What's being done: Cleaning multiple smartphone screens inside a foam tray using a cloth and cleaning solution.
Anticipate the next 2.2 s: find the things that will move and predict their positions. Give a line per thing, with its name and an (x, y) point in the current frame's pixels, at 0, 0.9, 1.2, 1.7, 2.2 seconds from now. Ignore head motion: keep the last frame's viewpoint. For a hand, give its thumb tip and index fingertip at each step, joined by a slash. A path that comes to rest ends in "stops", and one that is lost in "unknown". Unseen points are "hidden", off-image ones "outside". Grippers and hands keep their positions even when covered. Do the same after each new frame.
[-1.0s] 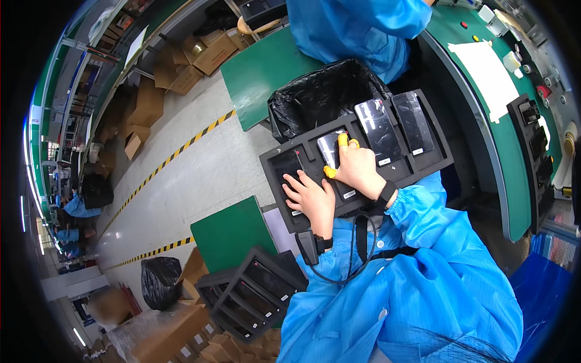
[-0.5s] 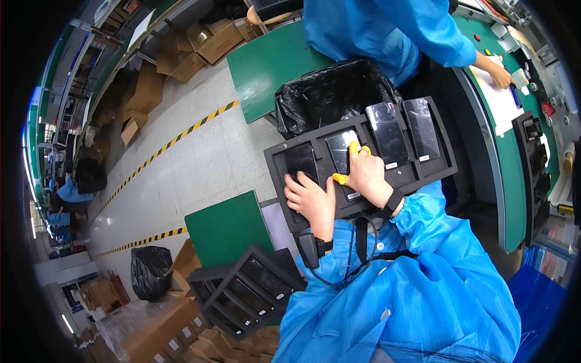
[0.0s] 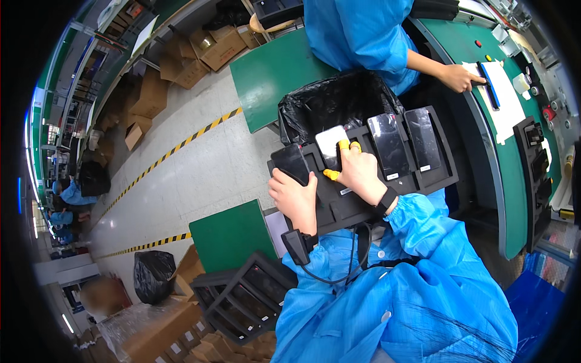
clear protective film: (295, 172) (296, 206) (326, 206) (346, 162) (361, 211)
clear protective film: (338, 156) (339, 155) (339, 155) (343, 157) (362, 213)
left hand: (310, 176)/(276, 172) (303, 209)/(285, 203) (289, 211)/(279, 206) (353, 192)/(352, 178) (336, 218)/(333, 216)
right hand: (329, 173)/(346, 147) (310, 213)/(305, 206) (342, 187)/(342, 181) (346, 129)/(349, 125) (388, 232)/(384, 225)

